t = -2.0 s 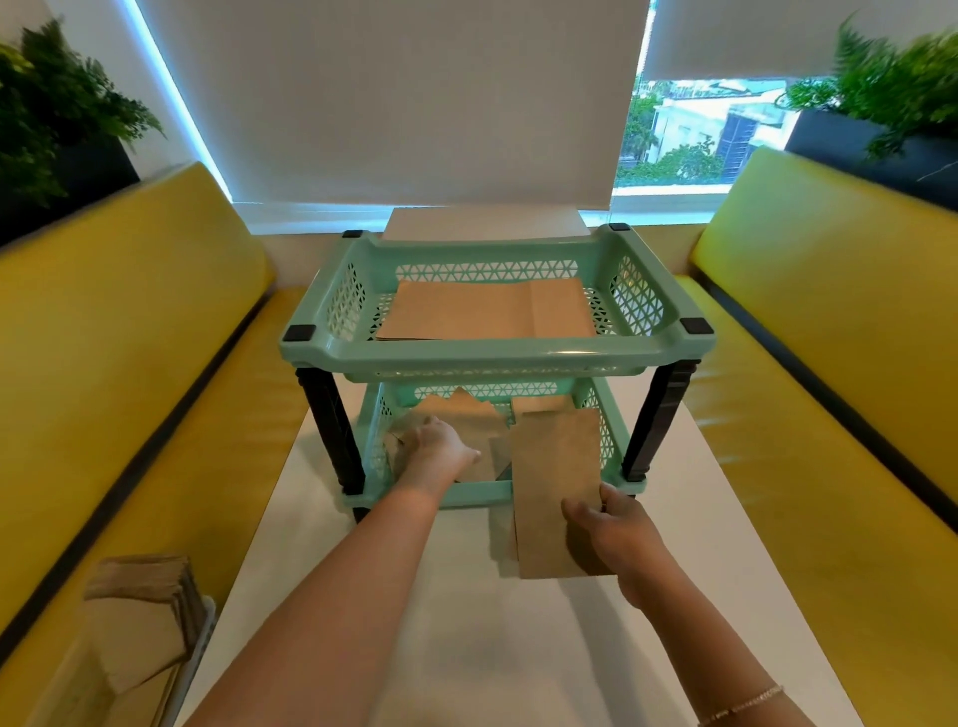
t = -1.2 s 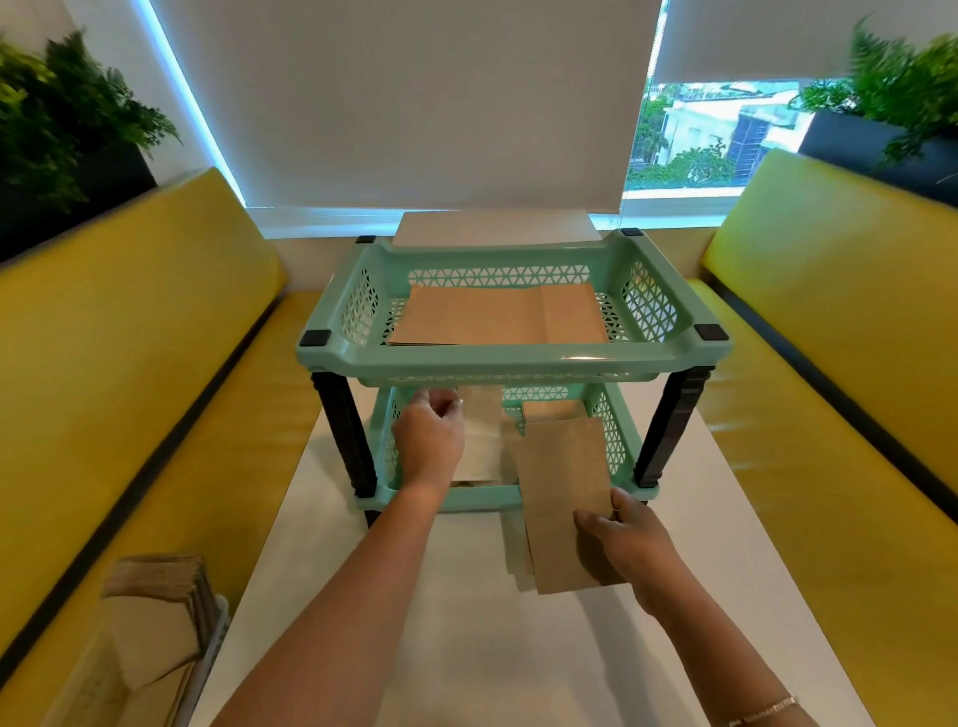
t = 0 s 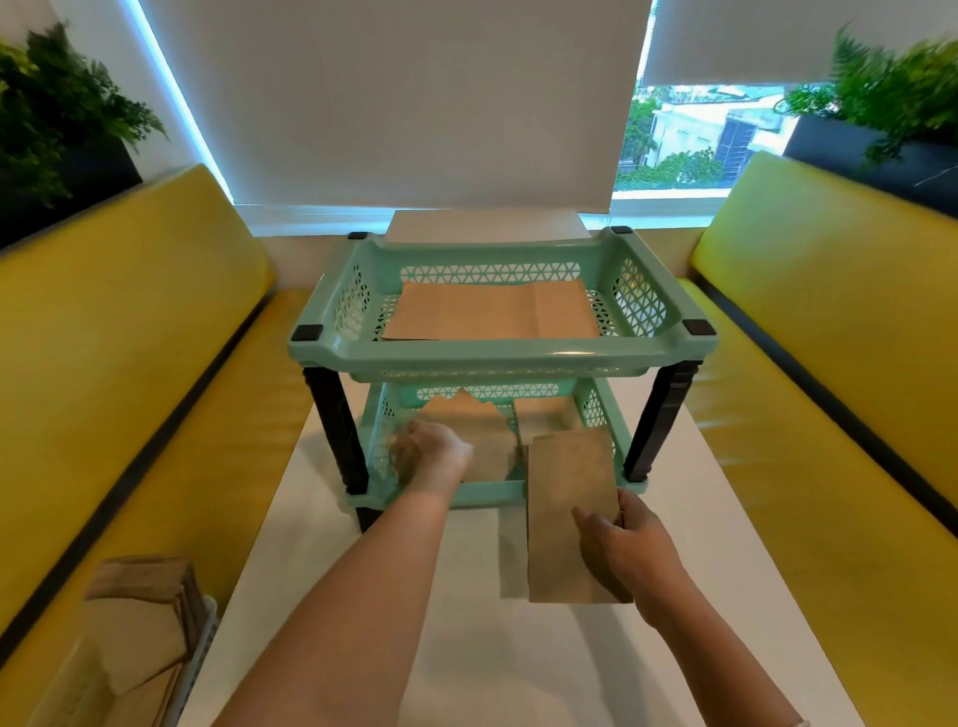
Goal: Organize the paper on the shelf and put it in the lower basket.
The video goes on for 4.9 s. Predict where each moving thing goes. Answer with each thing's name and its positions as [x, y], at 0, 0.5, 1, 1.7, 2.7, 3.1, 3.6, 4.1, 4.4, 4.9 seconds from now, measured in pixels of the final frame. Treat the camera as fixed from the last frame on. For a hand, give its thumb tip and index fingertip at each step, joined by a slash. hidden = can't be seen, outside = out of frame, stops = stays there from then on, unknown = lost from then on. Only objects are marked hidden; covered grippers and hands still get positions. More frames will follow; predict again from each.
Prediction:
stack of brown paper bags: [573, 516] [573, 516] [571, 512] [551, 503] [557, 505] [561, 507] [552, 519] [561, 509] stops
brown paper bag: [449, 445] [468, 428] [519, 498] hidden hidden hidden hidden hidden hidden hidden
brown paper bag: hidden hidden hidden [453, 446] [457, 443] [480, 435] [549, 511] hidden hidden hidden
left hand: [464, 447]/[409, 431] [446, 424]/[426, 423] [491, 479]/[473, 463] [469, 466]/[434, 418] [464, 461]/[430, 408] [460, 403]/[441, 400] [519, 509]/[491, 490] [467, 472]/[430, 411] [470, 475]/[431, 416] [455, 458]/[444, 421]
right hand: [577, 500]/[589, 484] [581, 502]/[590, 488] [587, 486]/[568, 492] [555, 494]/[564, 478] [559, 496]/[571, 478] [574, 493]/[576, 486] [548, 512]/[571, 491] [575, 500]/[588, 481] stops

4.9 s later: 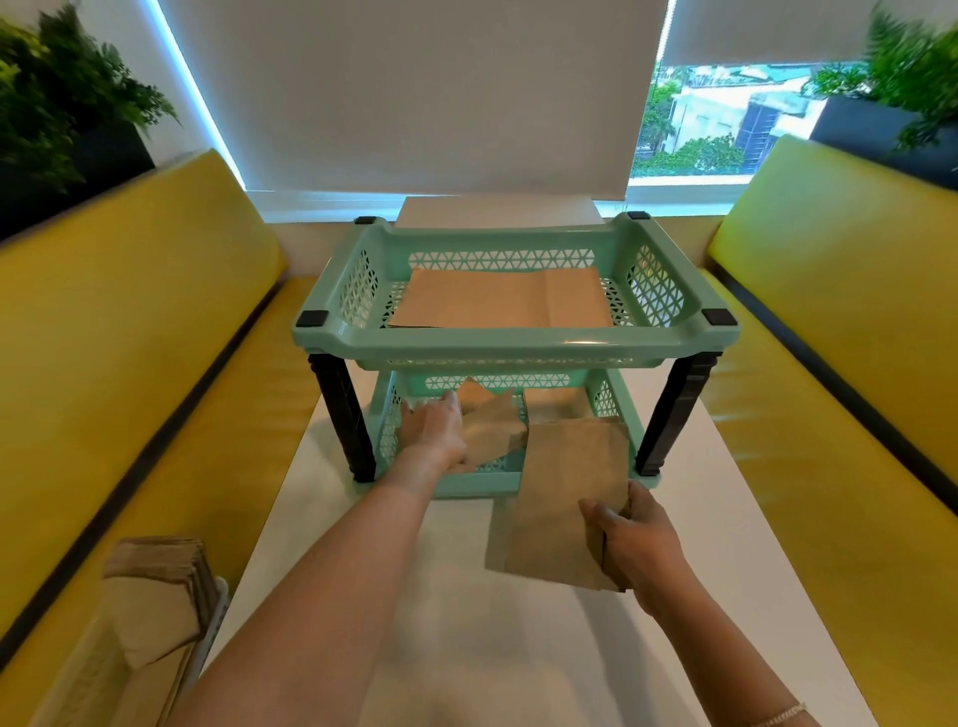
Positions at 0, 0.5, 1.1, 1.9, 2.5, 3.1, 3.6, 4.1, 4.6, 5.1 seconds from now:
stack of brown paper bags: [570, 502] [585, 497] [556, 495] [564, 502] [551, 502] [570, 506] [566, 498] [558, 500] [500, 568] [517, 605]
brown paper bag: [470, 429] [522, 455] [548, 494] hidden hidden hidden hidden hidden hidden hidden
brown paper bag: hidden [420, 443] [420, 443] [466, 420] [533, 508] hidden hidden hidden hidden hidden
brown paper bag: [473, 393] [473, 393] [473, 393] [473, 393] [473, 393] [475, 416] [463, 414] [463, 501] hidden hidden
left hand: [462, 448]/[452, 410] [512, 444]/[482, 426] [505, 450]/[466, 419] [458, 377]/[441, 370] [539, 484]/[504, 464] [485, 450]/[433, 400] [456, 384]/[443, 387] [476, 471]/[483, 473] [479, 542]/[483, 539] [471, 619]/[459, 580]
right hand: [584, 495]/[601, 478] [601, 484]/[601, 472] [559, 482]/[584, 459] [569, 484]/[591, 467] [565, 472]/[575, 462] [570, 496]/[592, 473] [565, 488]/[587, 465] [570, 497]/[591, 471] [514, 624]/[537, 559] [579, 605]/[582, 555]

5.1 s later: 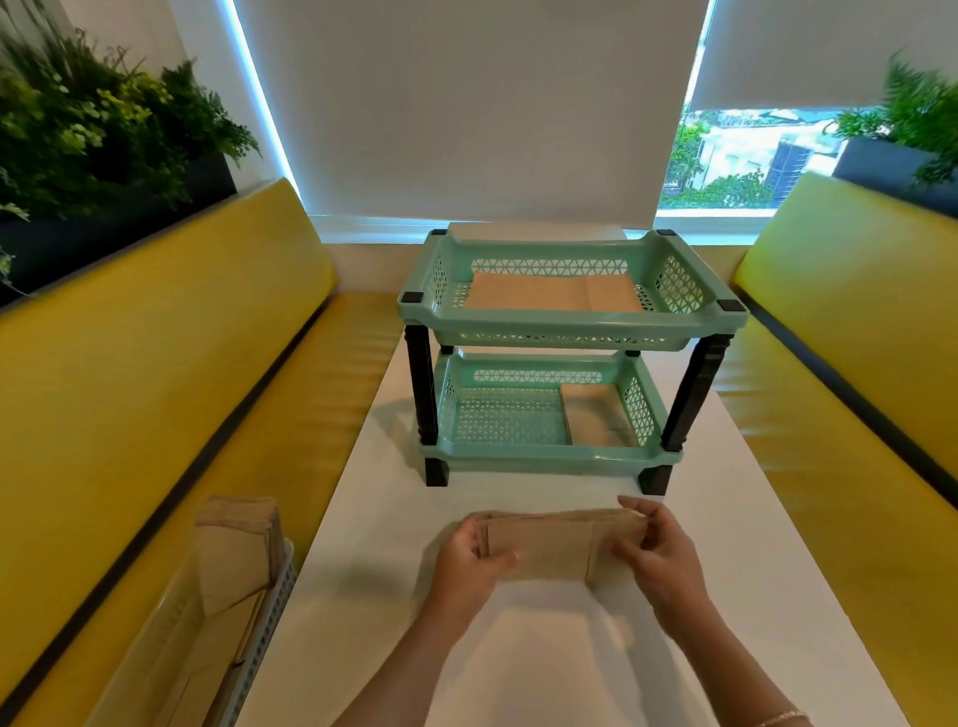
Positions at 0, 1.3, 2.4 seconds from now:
stack of brown paper bags: [558, 546] [585, 517] [503, 410]
left hand: [519, 556]/[510, 523] [606, 532]/[550, 456] [472, 417]/[465, 420]
right hand: [611, 550]/[615, 507] [600, 563]/[588, 546] [521, 419]/[530, 421]

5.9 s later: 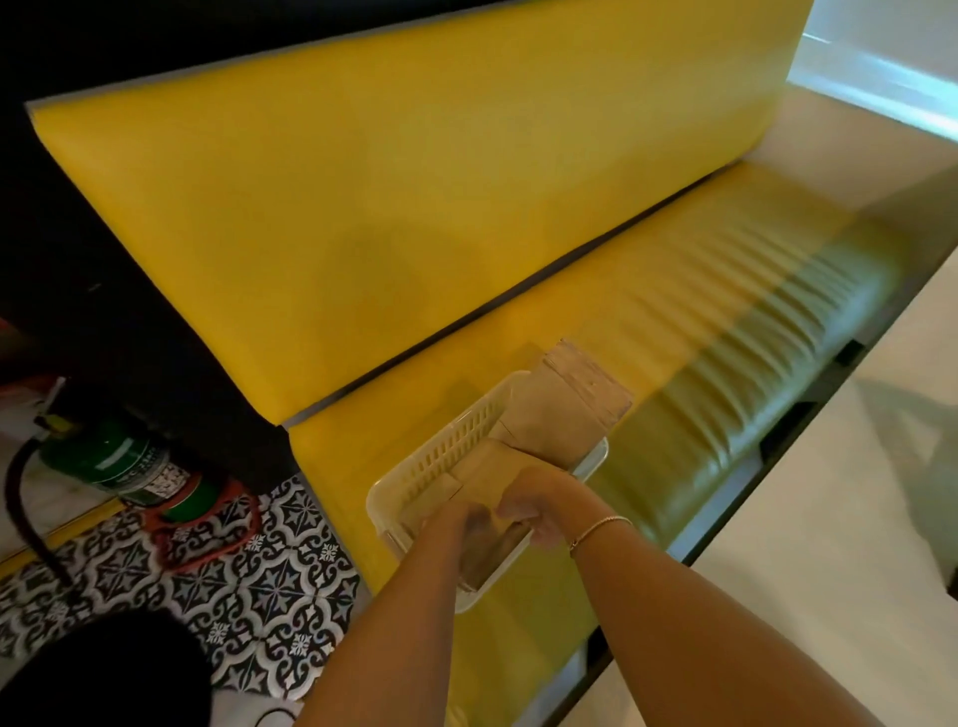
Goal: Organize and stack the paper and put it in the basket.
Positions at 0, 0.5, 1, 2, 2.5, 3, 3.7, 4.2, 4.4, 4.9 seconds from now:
thick bundle of brown paper bags: [479, 498] [479, 495] [479, 491] outside outside outside outside outside outside outside

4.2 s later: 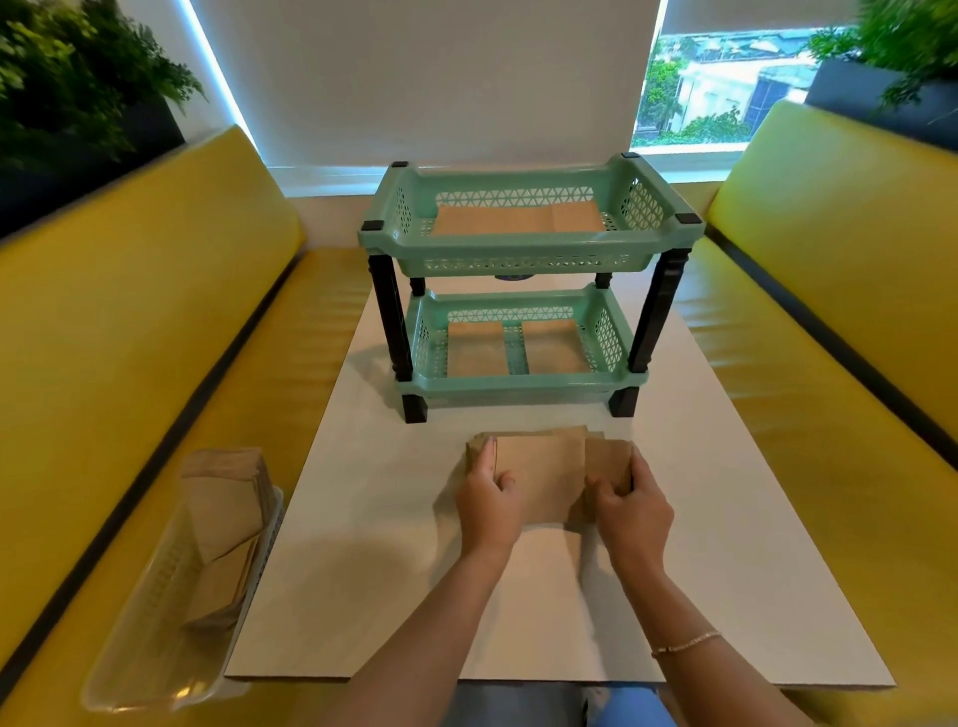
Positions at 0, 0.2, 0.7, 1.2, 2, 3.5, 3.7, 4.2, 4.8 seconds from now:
thick bundle of brown paper bags: [549, 478] [551, 473] [539, 475] [532, 464] stops
small stack of brown paper bags: hidden hidden [538, 451] [550, 530] [558, 500] [564, 531] [567, 513] [570, 537] [572, 498]
left hand: [501, 475]/[485, 434] [498, 466]/[477, 428] [507, 445]/[459, 424] [512, 541]/[491, 510] [558, 503]/[538, 464] [536, 548]/[489, 495] [516, 534]/[493, 501] [530, 534]/[499, 459] [531, 543]/[528, 528]
right hand: [597, 478]/[629, 439] [597, 467]/[617, 425] [579, 428]/[581, 420] [581, 555]/[607, 499] [585, 537]/[571, 510] [597, 559]/[629, 495] [619, 542]/[630, 492] [607, 558]/[626, 495] [582, 543]/[602, 476]

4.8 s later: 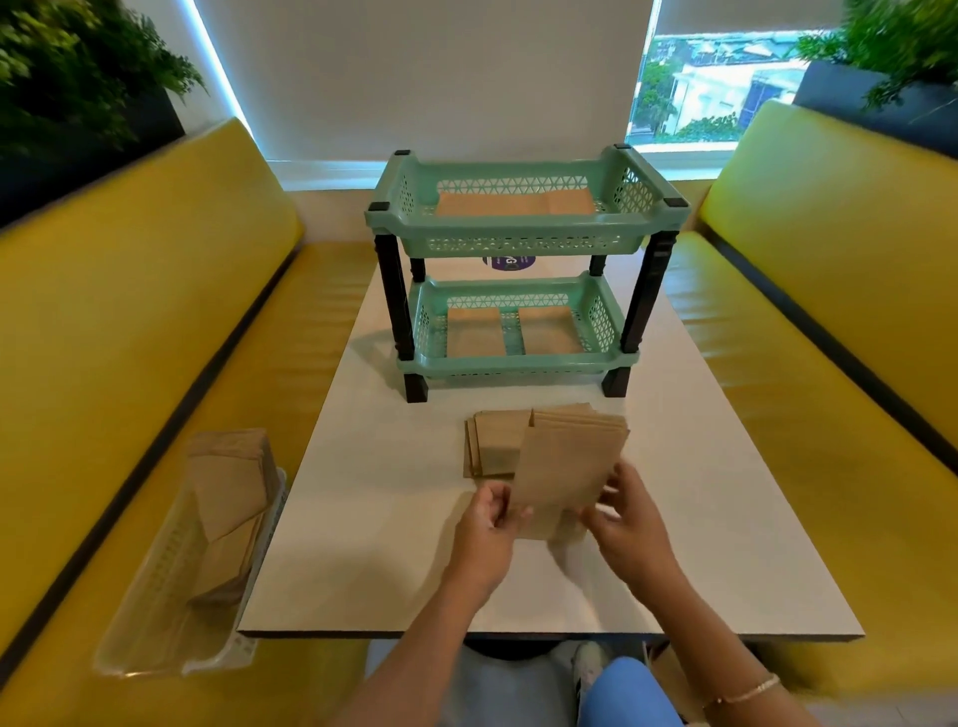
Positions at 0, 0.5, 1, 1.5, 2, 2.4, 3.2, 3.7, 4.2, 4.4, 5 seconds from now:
small stack of brown paper bags: [566, 469] [555, 486] [518, 363] [476, 327] stops
small stack of brown paper bags: hidden hidden hidden hidden hidden hidden [537, 433] [535, 433] [530, 430] [542, 420] [555, 502]
left hand: [528, 508]/[525, 493] [525, 507]/[509, 484] [493, 390]/[495, 377] [460, 337]/[448, 327] [462, 350]/[453, 348] [484, 328]/[468, 314] [505, 448]/[470, 445] [504, 448]/[469, 445] [506, 451]/[471, 447] [511, 444]/[455, 424] [532, 510]/[508, 475]
right hand: [576, 506]/[594, 445] [572, 518]/[566, 498] [542, 397]/[528, 394] [501, 322]/[505, 319] [498, 337]/[498, 333] [505, 322]/[513, 307] [581, 445]/[587, 445] [585, 431]/[586, 420] [575, 433]/[571, 425] [591, 433]/[589, 408] [592, 521]/[589, 479]

